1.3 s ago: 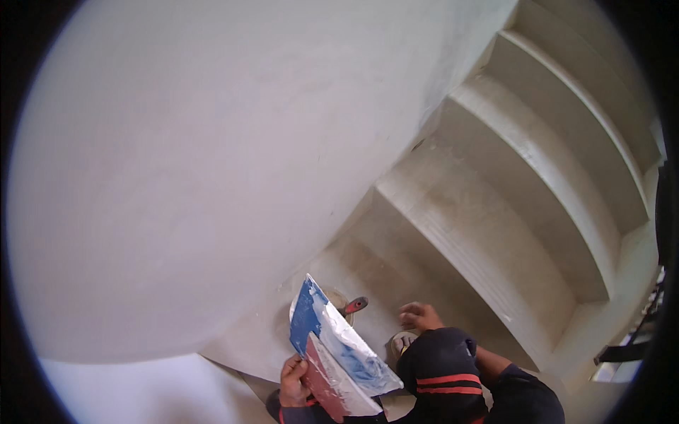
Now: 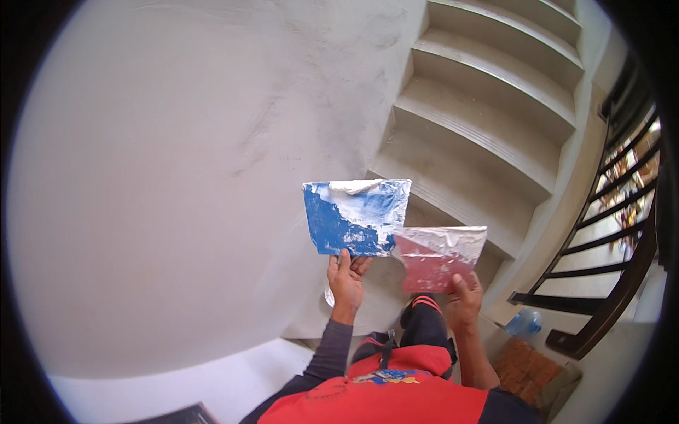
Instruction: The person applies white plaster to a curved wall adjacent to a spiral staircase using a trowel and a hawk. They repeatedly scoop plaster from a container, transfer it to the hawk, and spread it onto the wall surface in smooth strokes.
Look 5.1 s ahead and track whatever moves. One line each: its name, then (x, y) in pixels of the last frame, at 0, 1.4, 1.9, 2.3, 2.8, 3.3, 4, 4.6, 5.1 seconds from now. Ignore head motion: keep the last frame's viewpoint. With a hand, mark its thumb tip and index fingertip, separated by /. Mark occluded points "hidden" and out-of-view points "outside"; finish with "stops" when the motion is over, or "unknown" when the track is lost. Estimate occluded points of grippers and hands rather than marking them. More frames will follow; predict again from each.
blue plastering scraper: (355, 216) (378, 211) (375, 207) (374, 208) (374, 209) (361, 216) (345, 230) (343, 241) (338, 243)
red plastering scraper: (439, 258) (454, 193) (446, 199) (420, 224) (480, 222) (475, 177) (409, 99) (400, 104) (401, 102)
left hand: (344, 248)/(346, 237) (351, 236)/(354, 223) (346, 231)/(347, 217) (345, 228)/(347, 216) (343, 229)/(346, 219) (336, 244)/(332, 233) (327, 251)/(314, 239) (324, 258)/(309, 246) (321, 259)/(307, 247)
right hand: (460, 274)/(463, 263) (480, 209)/(470, 197) (459, 218)/(450, 205) (447, 241)/(436, 228) (503, 210)/(494, 204) (491, 181)/(486, 175) (408, 110)/(408, 102) (401, 119)/(402, 106) (397, 121)/(400, 104)

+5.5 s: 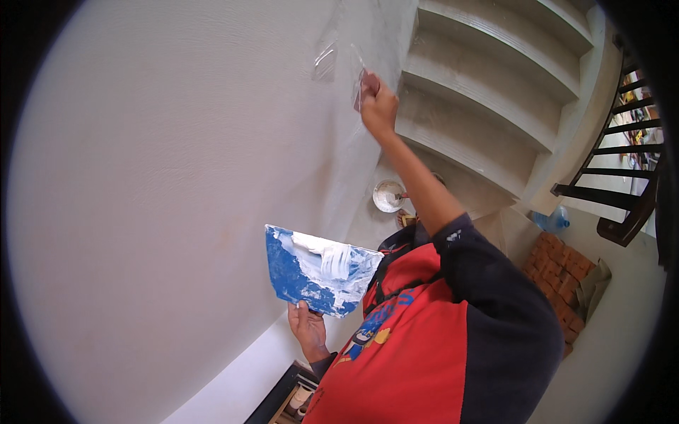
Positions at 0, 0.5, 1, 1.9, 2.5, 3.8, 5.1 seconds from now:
blue plastering scraper: (318, 270) (319, 268) (322, 273) (322, 267) (326, 263) (338, 261) (325, 258)
red plastering scraper: (361, 82) (322, 113) (321, 84) (352, 94) (386, 173) (337, 255) (381, 287)
left hand: (301, 301)/(295, 284) (301, 299)/(297, 281) (302, 301)/(298, 284) (301, 294)/(300, 277) (302, 291)/(301, 274) (311, 278)/(319, 267) (309, 280)/(311, 264)
right hand: (365, 92)/(362, 77) (338, 125)/(331, 107) (329, 105)/(325, 86) (353, 108)/(351, 93) (396, 175)/(392, 165) (362, 259)/(347, 258) (400, 279)/(395, 257)

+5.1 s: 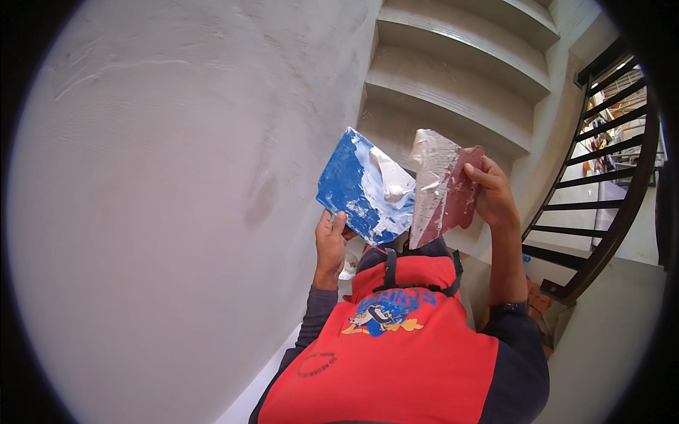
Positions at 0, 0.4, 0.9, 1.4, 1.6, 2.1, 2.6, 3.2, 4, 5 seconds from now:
blue plastering scraper: (365, 189) (375, 189) (354, 209) (357, 225) (354, 227) (350, 230) (345, 232) (343, 238) (345, 232) (336, 229)
red plastering scraper: (443, 187) (461, 132) (360, 39) (362, 71) (362, 67) (360, 73) (365, 72) (355, 62) (342, 75) (364, 62)
left hand: (341, 211)/(345, 198) (343, 212)/(347, 199) (333, 236)/(326, 225) (339, 246)/(333, 237) (332, 242)/(328, 236) (329, 241)/(326, 240) (328, 242)/(324, 239) (326, 246)/(321, 246) (325, 239)/(323, 239) (323, 235)/(319, 237)
right hand: (468, 163)/(459, 155) (490, 114)/(476, 105) (370, 33)/(372, 29) (366, 72)/(365, 68) (361, 72)/(361, 70) (363, 79)/(364, 76) (368, 77)/(368, 74) (353, 69)/(356, 63) (351, 86)/(348, 80) (363, 68)/(364, 66)

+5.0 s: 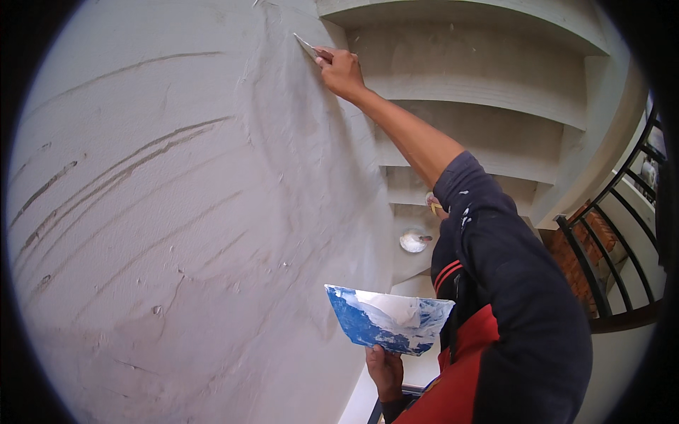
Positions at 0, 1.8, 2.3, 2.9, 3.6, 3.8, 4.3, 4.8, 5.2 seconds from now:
blue plastering scraper: (386, 319) (392, 305) (392, 295) (389, 296) (397, 305) (392, 306) (395, 304) (395, 311) (397, 305)
red plastering scraper: (313, 50) (454, 191) (501, 249) (447, 304) (383, 323) (405, 328) (421, 350) (410, 345) (403, 358)
left hand: (376, 346)/(374, 327) (380, 337)/(378, 319) (378, 326)/(374, 310) (381, 323)/(377, 306) (376, 331)/(375, 315) (374, 332)/(376, 318) (379, 329)/(379, 316) (377, 332)/(377, 315) (382, 327)/(382, 311)
right hand: (319, 62)/(318, 52) (463, 186)/(462, 178) (516, 238)/(519, 227) (466, 307)/(463, 299) (402, 326)/(387, 322) (425, 330)/(412, 327) (424, 346)/(415, 340) (410, 346)/(395, 334) (383, 368)/(375, 338)

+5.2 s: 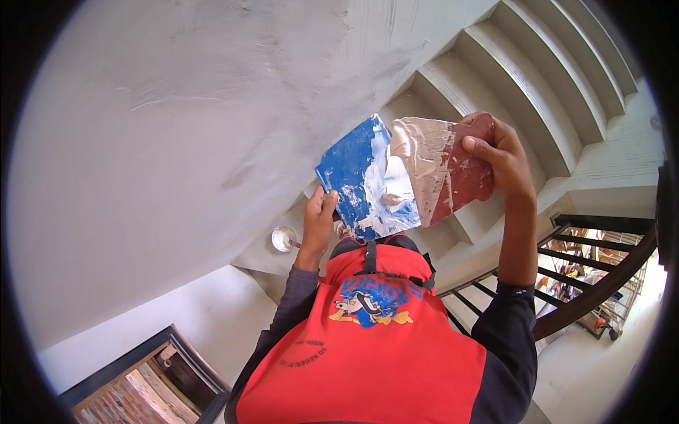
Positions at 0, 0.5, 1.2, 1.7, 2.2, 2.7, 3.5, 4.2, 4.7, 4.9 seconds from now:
blue plastering scraper: (369, 182) (347, 185) (277, 235) (277, 232) (273, 226) (270, 226) (271, 230) (273, 224) stops
red plastering scraper: (441, 166) (435, 129) (354, 75) (366, 72) (401, 67) (391, 77) (404, 54) (407, 22) (403, 45) (412, 41)
left hand: (334, 191)/(340, 182) (315, 203)/(317, 192) (260, 260)/(255, 251) (261, 257)/(257, 247) (262, 255)/(258, 243) (264, 257)/(261, 245) (266, 263)/(262, 250) (265, 256)/(262, 243) stops
right hand: (463, 141)/(458, 130) (461, 122)/(455, 113) (345, 89)/(353, 78) (358, 87)/(365, 77) (394, 79)/(401, 67) (383, 88)/(389, 76) (399, 64)/(405, 54) (396, 43)/(412, 27) (412, 67)/(413, 52) (429, 52)/(423, 45)

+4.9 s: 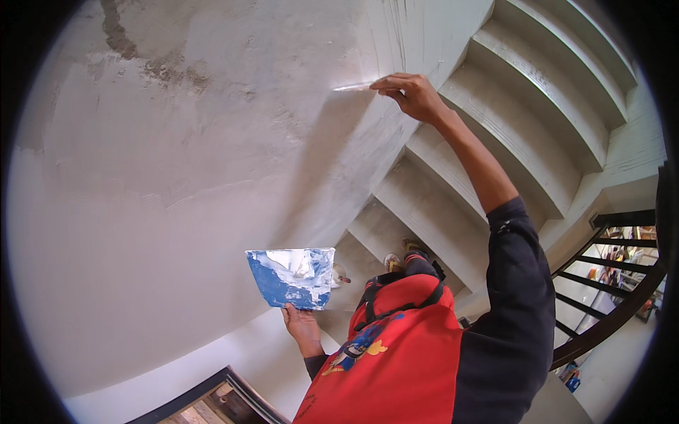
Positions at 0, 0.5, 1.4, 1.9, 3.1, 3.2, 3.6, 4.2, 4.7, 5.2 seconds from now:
blue plastering scraper: (292, 278) (295, 278) (296, 278) (313, 261) (312, 259) (310, 259) (298, 274) (285, 283) stops
red plastering scraper: (361, 86) (380, 16) (415, 18) (349, 225) (359, 290) (366, 272) (363, 180) (336, 174) (338, 161) (362, 145)
left hand: (285, 305)/(284, 293) (287, 304)/(286, 293) (288, 303)/(287, 293) (286, 284)/(290, 272) (297, 280)/(303, 277) (296, 280)/(302, 275) (288, 301)/(287, 295) (275, 309)/(274, 303) stops
right hand: (382, 90)/(373, 85) (407, 26)/(403, 18) (431, 25)/(428, 19) (362, 218)/(362, 210) (357, 272)/(360, 262) (362, 252)/(365, 245) (373, 160)/(372, 159) (343, 163)/(345, 153) (342, 149)/(341, 141) (377, 131)/(376, 128)

